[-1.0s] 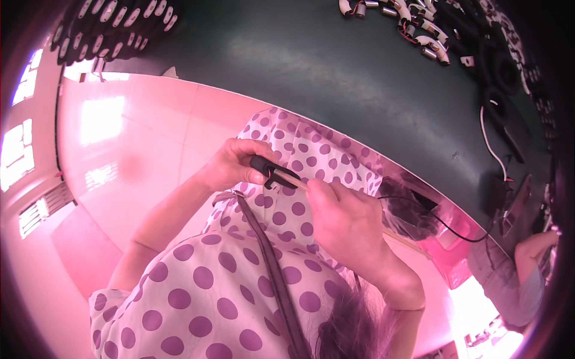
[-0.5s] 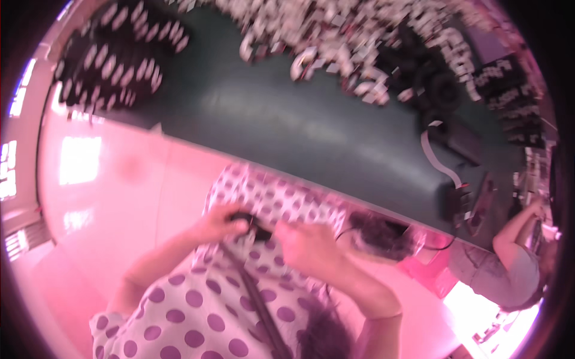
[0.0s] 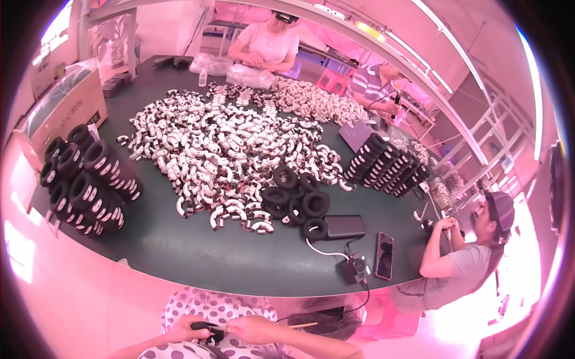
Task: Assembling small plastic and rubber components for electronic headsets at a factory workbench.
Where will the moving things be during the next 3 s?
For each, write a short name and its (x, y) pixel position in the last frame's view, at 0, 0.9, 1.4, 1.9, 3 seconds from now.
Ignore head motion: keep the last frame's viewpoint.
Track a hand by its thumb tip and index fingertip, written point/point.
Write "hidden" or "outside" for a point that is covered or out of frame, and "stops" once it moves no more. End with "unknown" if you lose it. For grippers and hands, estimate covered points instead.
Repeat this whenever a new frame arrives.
black rubber ring: (208, 330) (213, 346) (211, 349) (213, 353) (219, 355)
thin wooden stick: (296, 326) (226, 346) (224, 350) stops
left hand: (208, 332)/(210, 331) (219, 349)/(217, 351) (221, 352)/(216, 354) (224, 354)/outside outside/(223, 356)
right hand: (229, 330)/(231, 331) (233, 348)/(239, 349) (230, 350)/(235, 351) (232, 355)/(236, 355) (234, 357)/(239, 354)

